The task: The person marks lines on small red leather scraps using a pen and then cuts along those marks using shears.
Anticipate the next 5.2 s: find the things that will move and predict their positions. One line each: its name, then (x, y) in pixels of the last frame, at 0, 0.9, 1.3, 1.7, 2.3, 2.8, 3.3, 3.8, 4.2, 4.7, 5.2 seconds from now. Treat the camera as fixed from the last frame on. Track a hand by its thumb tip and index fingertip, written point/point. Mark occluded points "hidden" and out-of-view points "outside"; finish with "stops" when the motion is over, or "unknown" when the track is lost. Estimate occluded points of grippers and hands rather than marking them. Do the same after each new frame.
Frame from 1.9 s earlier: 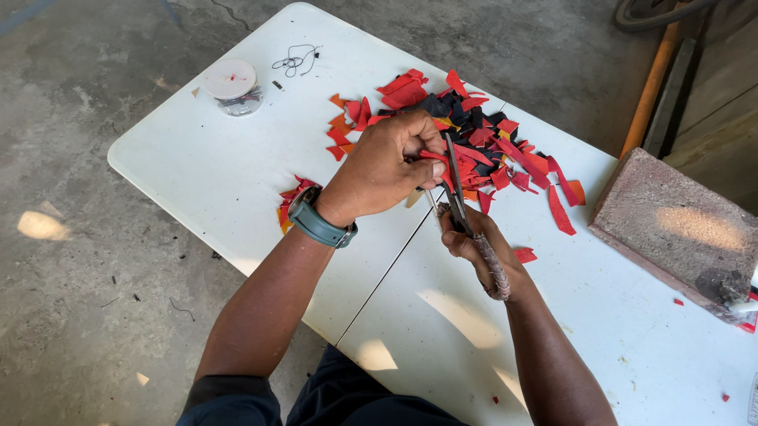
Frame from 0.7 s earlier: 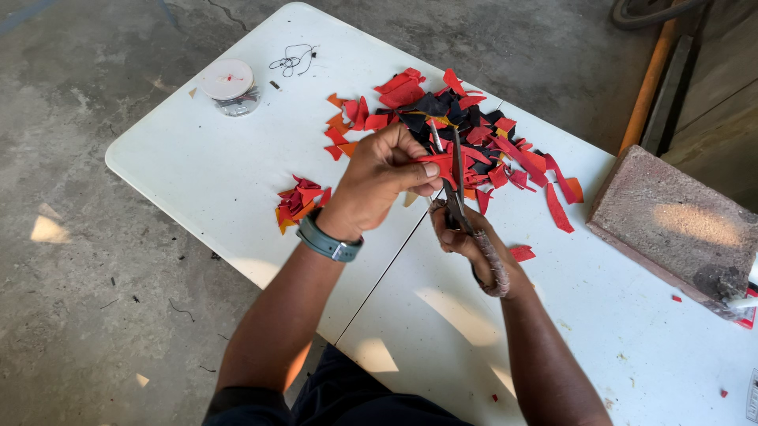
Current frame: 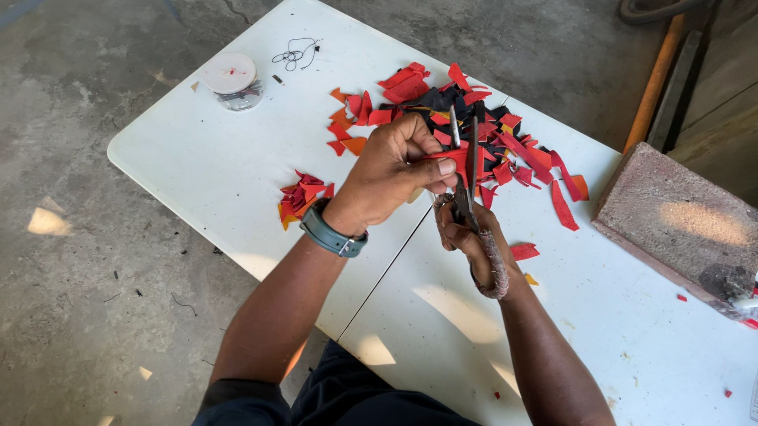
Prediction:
large metal shears with wrapped handles: (471, 214) (462, 207) (475, 211) (504, 179) (520, 155) (454, 200) (459, 199) (452, 195) (447, 187) (445, 194) (424, 202)
red leather scrap: (452, 160) (466, 154) (458, 167) (447, 174) (443, 152) (422, 121) (429, 127) (432, 124) (423, 129) (329, 192) (323, 178)
small heap of red and orange leather cutouts: (303, 198) (303, 198) (303, 198) (303, 198) (303, 198) (303, 198) (303, 198) (303, 198) (303, 198) (308, 182) (310, 175)
left hand: (449, 163)/(432, 154) (461, 149)/(461, 150) (456, 155)/(456, 156) (459, 158)/(452, 153) (434, 154)/(436, 141) (415, 119)/(404, 93) (426, 124)/(408, 103) (428, 122)/(411, 104) (424, 126)/(421, 107) (331, 178)/(330, 175) (332, 186)/(316, 161)
right hand: (447, 232)/(452, 231) (436, 214)/(441, 224) (450, 225)/(456, 230) (463, 195)/(469, 219) (464, 166)/(469, 163) (432, 224)/(433, 208) (431, 207)/(446, 215) (430, 201)/(439, 217) (426, 201)/(436, 218) (426, 206)/(443, 218) (408, 215)/(435, 225)

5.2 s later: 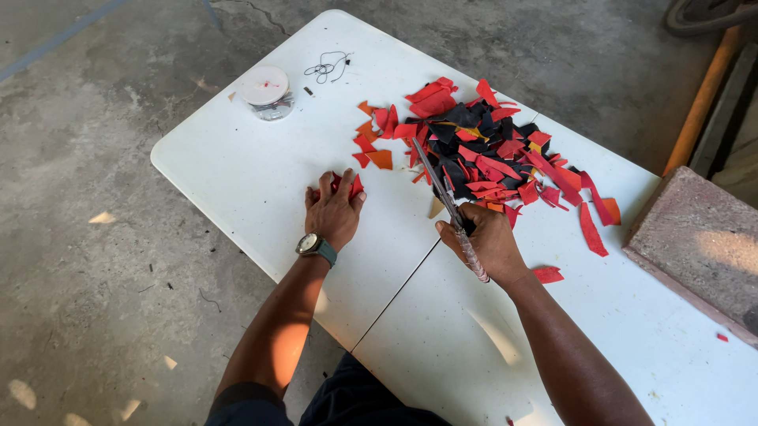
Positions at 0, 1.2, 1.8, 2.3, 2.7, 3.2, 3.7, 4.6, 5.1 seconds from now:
large metal shears with wrapped handles: (455, 217) (435, 203) (414, 195) (402, 185) (402, 188) (403, 204) (405, 212) (417, 237) (428, 251)
small heap of red and orange leather cutouts: (342, 186) (318, 175) (314, 156) (316, 163) (315, 161) (321, 172) (313, 190) stops
clear ballpoint pen: (450, 189) (450, 189) (450, 189) (450, 189) (450, 189) (450, 189) (450, 189) (465, 213) (465, 217)
left hand: (363, 194)/(349, 168) (339, 179)/(330, 165) (334, 160)/(321, 146) (339, 163)/(323, 152) (341, 163)/(311, 138) (335, 177)/(329, 162) (357, 187)/(337, 156) (415, 220)/(407, 227) (432, 231)/(410, 232)
right hand: (437, 228)/(465, 240) (419, 215)/(438, 222) (399, 202)/(422, 210) (387, 194)/(413, 201) (383, 198)/(404, 205) (383, 217)/(404, 219) (390, 221)/(406, 226) (456, 213)/(457, 207) (459, 223)/(466, 206)

